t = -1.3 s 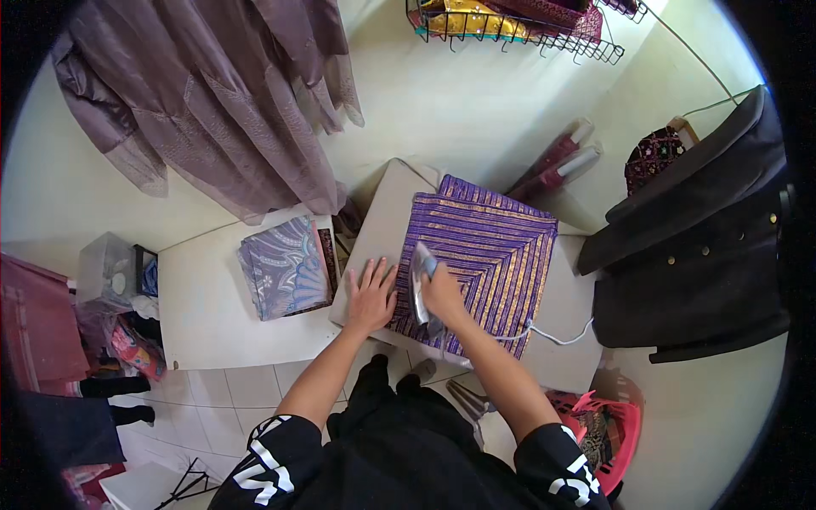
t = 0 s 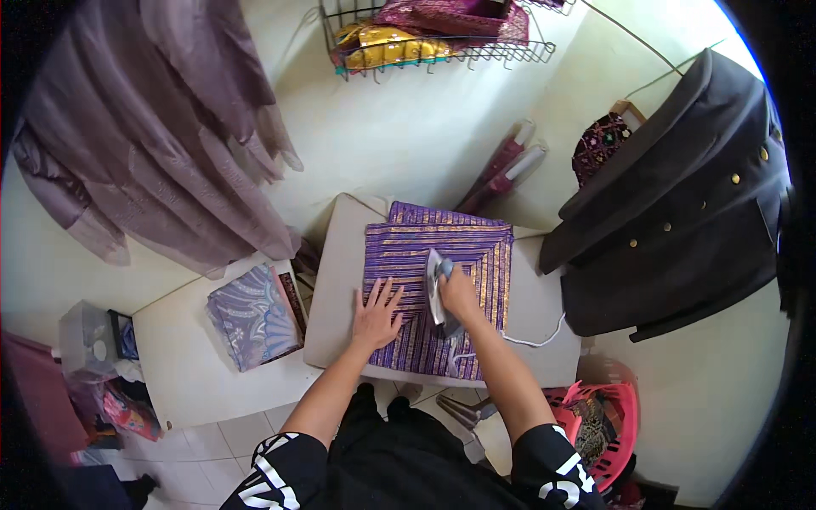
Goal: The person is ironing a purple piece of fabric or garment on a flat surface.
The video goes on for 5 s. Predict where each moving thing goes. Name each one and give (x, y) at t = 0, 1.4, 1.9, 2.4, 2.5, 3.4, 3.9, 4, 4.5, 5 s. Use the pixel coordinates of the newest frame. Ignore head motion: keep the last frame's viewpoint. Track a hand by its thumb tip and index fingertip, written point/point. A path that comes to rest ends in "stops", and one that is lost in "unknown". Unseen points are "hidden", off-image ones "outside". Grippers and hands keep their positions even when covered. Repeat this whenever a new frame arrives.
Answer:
blue-grey clothes iron: (440, 292) (483, 315) (501, 337) (480, 351) (463, 347) (446, 345) (487, 347) (479, 349) (474, 344) (480, 329)
left hand: (400, 315)/(401, 287) (429, 319)/(437, 290) (425, 328)/(434, 299) (410, 345)/(416, 314) (403, 347)/(405, 316) (379, 351)/(376, 321) (424, 342)/(428, 310) (427, 343)/(430, 311) unknown
right hand: (441, 276)/(454, 273) (492, 302)/(499, 304) (511, 325)/(518, 329) (486, 344)/(492, 344) (468, 336)/(476, 337) (451, 327)/(461, 331) (496, 335)/(502, 341) (486, 338)/(492, 344) (483, 332)/(490, 336) (485, 315)/(492, 318)

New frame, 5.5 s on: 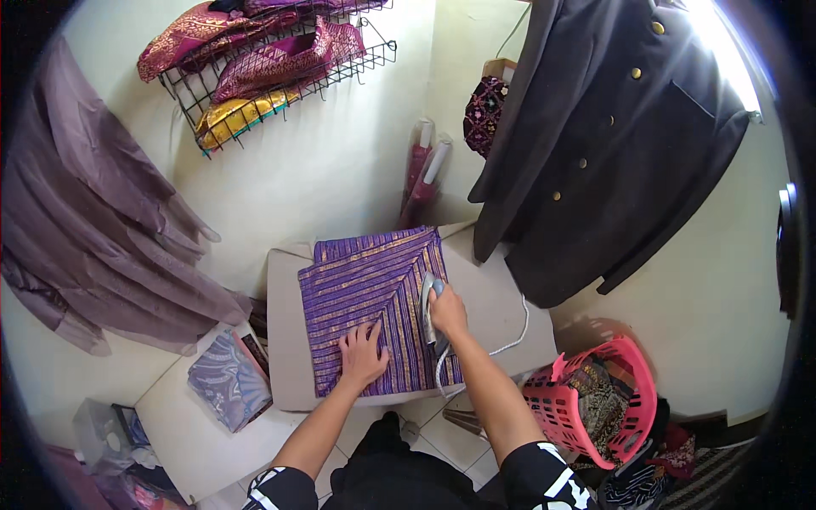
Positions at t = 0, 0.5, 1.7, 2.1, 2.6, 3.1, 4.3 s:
blue-grey clothes iron: (433, 306) (430, 288) (411, 331) (418, 331) (439, 325) (436, 323) (435, 320)
left hand: (385, 353)/(378, 325) (397, 320)/(394, 293) (381, 345)/(375, 315) stops
right hand: (432, 291)/(443, 292) (430, 274)/(442, 279) (410, 318)/(424, 317) (417, 320)/(430, 321) (441, 311)/(452, 315) (435, 310)/(446, 313) (434, 308)/(443, 311)

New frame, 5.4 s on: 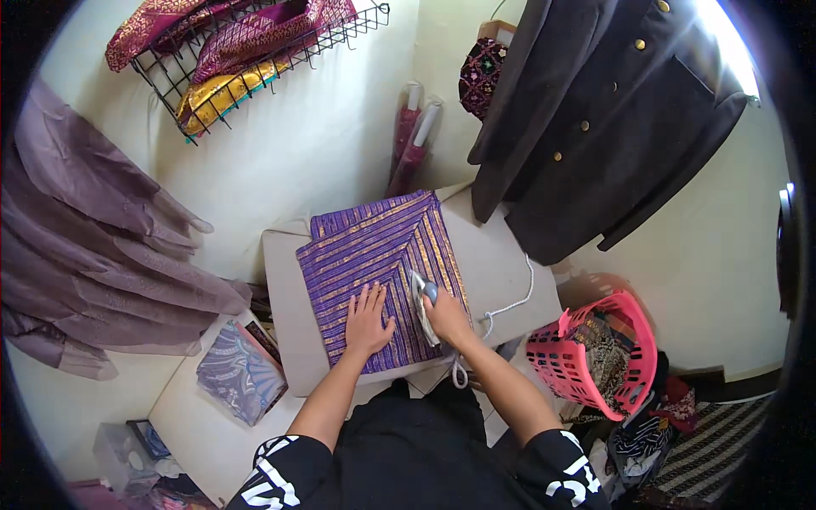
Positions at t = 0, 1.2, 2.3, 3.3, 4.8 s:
blue-grey clothes iron: (426, 307) (450, 282) (421, 323) (401, 337) (402, 351)
left hand: (392, 320)/(382, 288) (392, 319)/(384, 287) (362, 355)/(349, 328) stops
right hand: (425, 298)/(437, 298) (452, 266)/(462, 269) (418, 309)/(429, 309) (397, 322)/(410, 321) (399, 339)/(413, 334)

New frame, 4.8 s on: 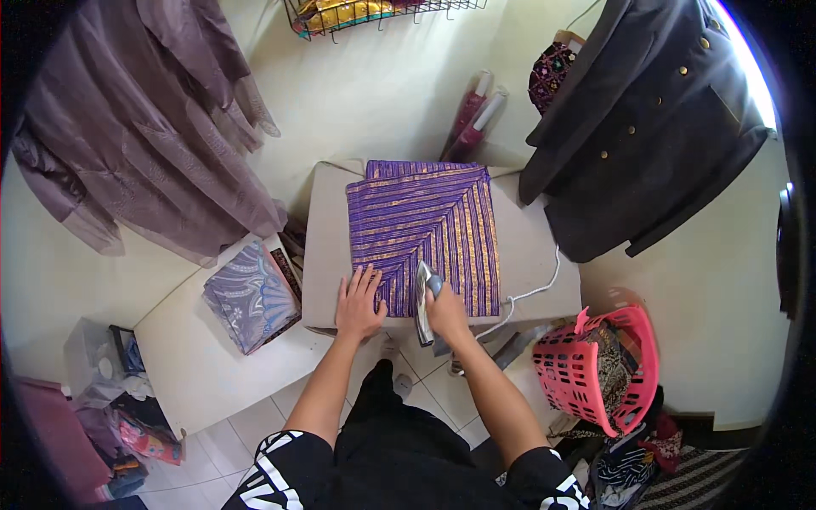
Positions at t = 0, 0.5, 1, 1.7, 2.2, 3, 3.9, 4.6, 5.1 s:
blue-grey clothes iron: (428, 303) (404, 263) (386, 248) (372, 223) (414, 233) (387, 256) (373, 258) (372, 262) (370, 236)
left hand: (382, 303)/(379, 272) (370, 277)/(358, 250) (370, 277)/(361, 247) unknown
right hand: (429, 289)/(442, 290) (404, 250)/(418, 252) (382, 237)/(398, 238) (368, 205)/(384, 209) (414, 218)/(427, 222) (382, 244)/(395, 244) (368, 243)/(380, 247) (369, 248)/(384, 253) (365, 222)/(381, 227)

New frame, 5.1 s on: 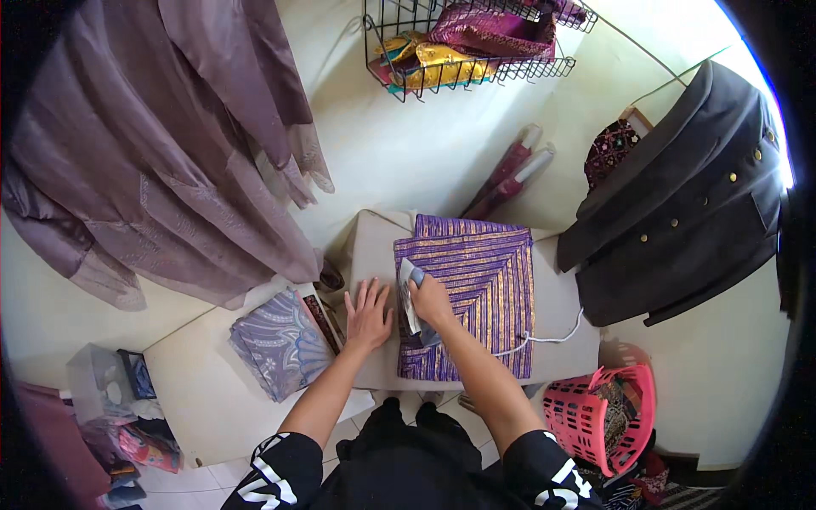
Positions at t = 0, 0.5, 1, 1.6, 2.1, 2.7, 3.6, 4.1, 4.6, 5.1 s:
blue-grey clothes iron: (413, 297) (421, 287) (466, 302) (504, 298) (594, 290) (587, 284) (590, 305) stops
left hand: (390, 315)/(385, 288) (395, 317)/(392, 289) (436, 319)/(437, 290) (442, 322)/(441, 294) (505, 328)/(510, 300) (518, 330)/(523, 301) (499, 332)/(500, 304) (444, 326)/(435, 299) (403, 286)/(392, 269) (397, 254)/(391, 242)
right hand: (410, 282)/(423, 287) (416, 271)/(428, 272) (464, 287)/(473, 290) (514, 279)/(512, 292) (600, 292)/(589, 296) (573, 297)/(577, 292) (550, 324)/(563, 316) (470, 311)/(483, 285) (454, 305)/(467, 282) (449, 309)/(464, 284)

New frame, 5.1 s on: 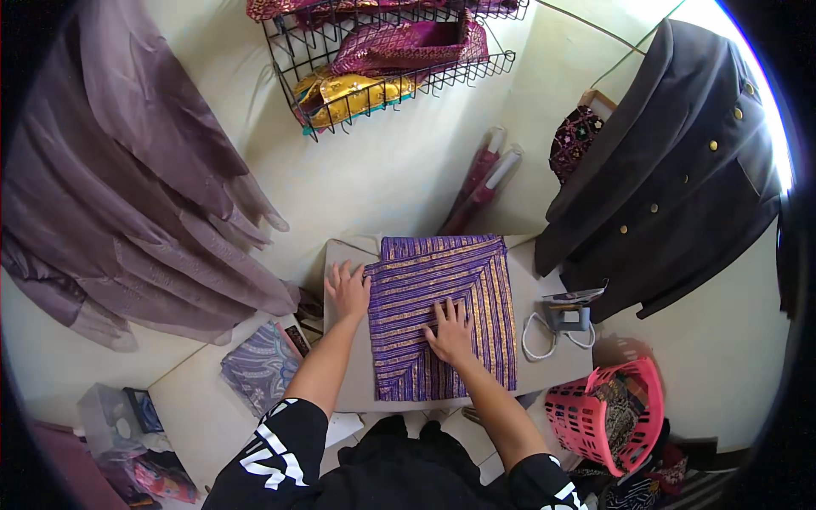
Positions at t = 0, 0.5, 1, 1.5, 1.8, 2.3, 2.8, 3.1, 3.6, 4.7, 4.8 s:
left hand: (369, 279)/(362, 267) (370, 276)/(368, 273) (412, 301)/(409, 297) (411, 324)/(412, 312) (413, 356)/(412, 333) (392, 360)/(381, 340) (384, 347)/(370, 329) (384, 320)/(370, 306) (384, 266)/(376, 263) (386, 280)/(376, 277) (384, 298)/(374, 294)
right hand: (426, 328)/(439, 301) (413, 316)/(425, 297) (418, 288)/(417, 295) (480, 315)/(478, 317) (502, 357)/(509, 360) (502, 364)/(512, 360) (496, 344)/(504, 339) (493, 318)/(498, 316) (499, 266)/(507, 270) (502, 280)/(509, 285) (500, 290)/(508, 294)

